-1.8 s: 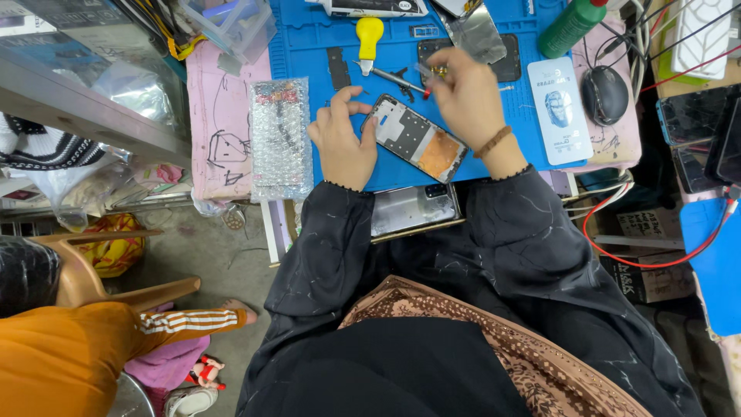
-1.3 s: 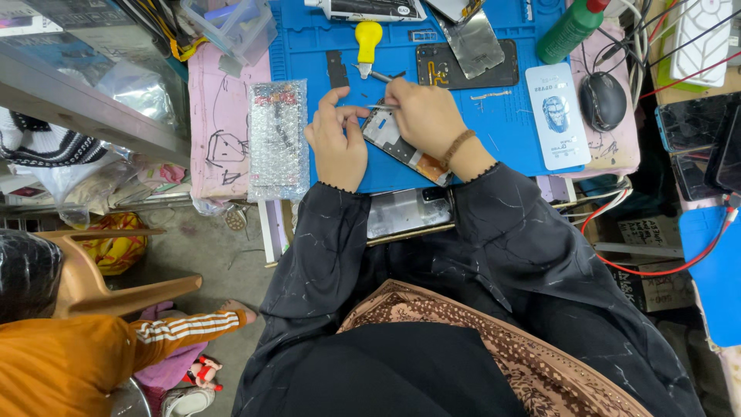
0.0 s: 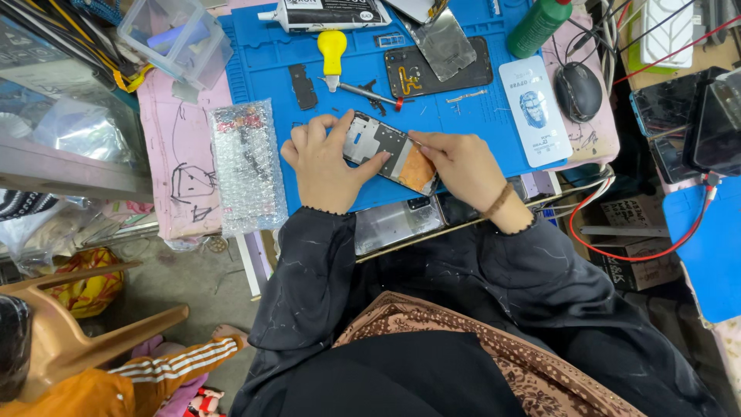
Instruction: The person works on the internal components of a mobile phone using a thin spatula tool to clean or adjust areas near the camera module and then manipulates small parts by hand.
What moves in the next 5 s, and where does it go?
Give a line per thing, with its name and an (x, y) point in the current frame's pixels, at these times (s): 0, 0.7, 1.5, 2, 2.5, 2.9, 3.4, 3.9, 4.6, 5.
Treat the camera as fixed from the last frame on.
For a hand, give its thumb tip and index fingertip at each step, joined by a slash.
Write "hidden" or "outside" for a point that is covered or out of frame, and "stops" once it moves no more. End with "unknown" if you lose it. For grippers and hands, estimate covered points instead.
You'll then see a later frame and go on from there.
disassembled phone frame with copper patch: (391, 153) (391, 153) (393, 153) (392, 153) (390, 151) (393, 151) (392, 152) (380, 165) (371, 153) (364, 137)
thin metal spatula blade: (416, 141) (416, 142) (431, 147) (416, 140) (409, 138) (446, 150) (444, 143) (432, 176) (436, 162) (447, 157)
left hand: (385, 160)/(351, 118) (386, 161)/(350, 117) (387, 159)/(349, 113) (387, 160)/(350, 115) (387, 159)/(349, 112) (385, 159)/(349, 113) (357, 137)/(345, 109) (352, 132)/(339, 112) (403, 160)/(348, 99) (377, 165)/(357, 83)
right hand: (426, 149)/(419, 136) (423, 145)/(409, 131) (439, 154)/(431, 141) (427, 147)/(416, 132) (419, 146)/(410, 133) (450, 157)/(451, 149) (453, 154)/(456, 147) (429, 185)/(437, 186) (439, 177)/(440, 167) (448, 173)/(449, 162)

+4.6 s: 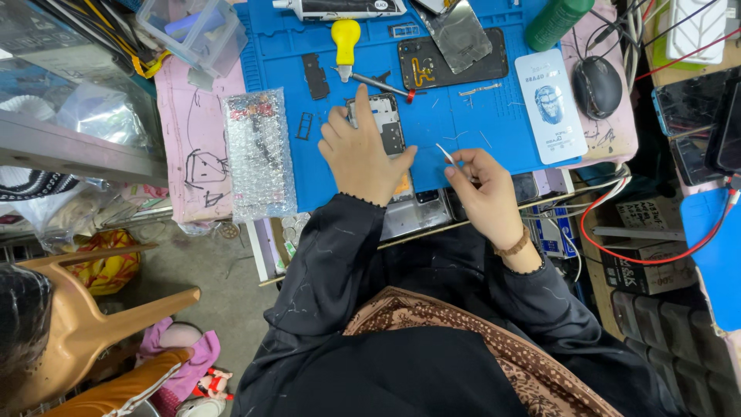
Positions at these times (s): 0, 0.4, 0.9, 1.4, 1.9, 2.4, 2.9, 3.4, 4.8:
disassembled phone frame with copper patch: (381, 145) (374, 128) (374, 159) (373, 155) (373, 157) stops
thin metal spatula blade: (447, 155) (458, 151) (442, 162) (430, 163) (428, 159) (428, 154) hidden hidden hidden
left hand: (413, 153)/(360, 89) (387, 157)/(368, 73) (385, 192)/(404, 129) (405, 172)/(387, 112) (407, 168)/(384, 113) stops
right hand: (449, 171)/(451, 161) (459, 167)/(461, 156) (450, 170)/(442, 153) (435, 174)/(431, 154) (433, 170)/(431, 152) (433, 163)/(431, 148) (431, 156)/(428, 137) (432, 159)/(426, 133) (431, 152)/(424, 128)

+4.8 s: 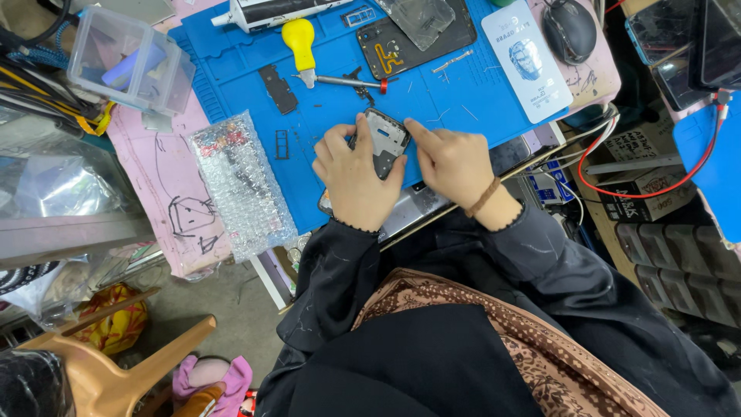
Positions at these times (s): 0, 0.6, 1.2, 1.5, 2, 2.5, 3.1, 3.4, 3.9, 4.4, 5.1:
thin metal spatula blade: hidden (414, 135) hidden hidden hidden hidden (396, 126) (400, 131) (408, 132) hidden hidden
right hand: (421, 143)/(407, 120) (423, 145)/(413, 129) (414, 135)/(399, 122) (416, 134)/(401, 122) (414, 138)/(396, 119) (398, 127)/(381, 113) (401, 126)/(387, 119) (400, 128)/(386, 117) (437, 144)/(409, 129) (420, 145)/(404, 124) (411, 140)/(394, 119)

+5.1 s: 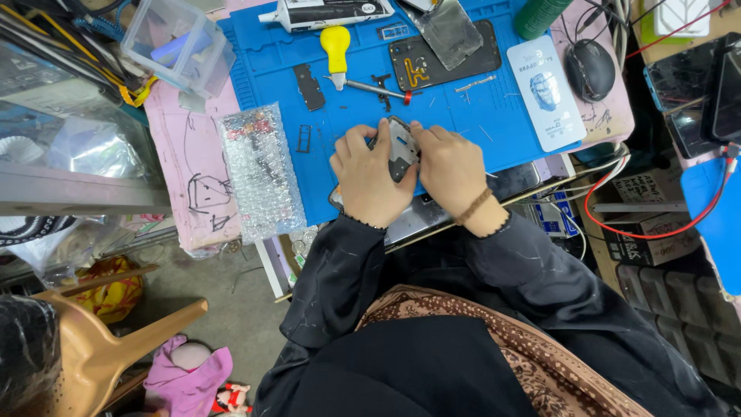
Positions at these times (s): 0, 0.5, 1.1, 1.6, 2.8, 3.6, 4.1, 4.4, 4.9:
right hand: (427, 150)/(413, 128) (429, 152)/(415, 129) (422, 147)/(409, 121) (426, 143)/(413, 129) (429, 147)/(414, 127) (425, 146)/(409, 128) (419, 141)/(408, 126) (421, 145)/(410, 129) (417, 135)/(411, 129)

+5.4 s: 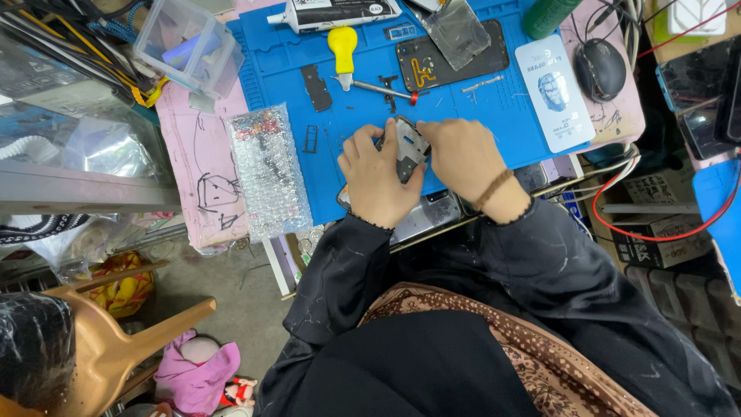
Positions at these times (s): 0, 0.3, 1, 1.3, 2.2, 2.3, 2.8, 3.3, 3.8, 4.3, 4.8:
right hand: (436, 140)/(419, 124) (432, 148)/(415, 122) (433, 151)/(411, 125) (436, 138)/(416, 121) (430, 139)/(407, 122) (436, 125)/(409, 109) (439, 148)/(427, 130) (442, 146)/(420, 129) (443, 137)/(423, 123) (446, 142)/(417, 129) (445, 139)/(416, 126)

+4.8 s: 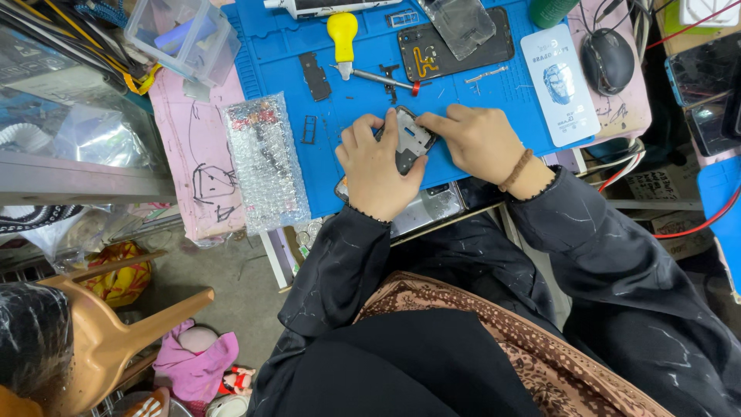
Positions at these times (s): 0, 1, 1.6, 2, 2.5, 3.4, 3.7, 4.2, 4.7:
thin metal spatula blade: hidden (426, 125) (426, 126) (427, 126) (427, 127) (445, 162) (466, 144) (446, 141) (438, 139)
left hand: (424, 161)/(392, 113) (423, 162)/(393, 112) (423, 161)/(392, 112) (423, 160)/(391, 111) (423, 161)/(391, 113) (433, 165)/(434, 145) (395, 151)/(394, 151) (423, 163)/(415, 133) (423, 161)/(414, 134)
right hand: (447, 131)/(418, 117) (435, 130)/(425, 117) (439, 131)/(420, 116) (443, 132)/(423, 117) (442, 128)/(423, 113) (447, 179)/(432, 159) (463, 163)/(462, 159) (454, 148)/(446, 135) (451, 147)/(440, 133)

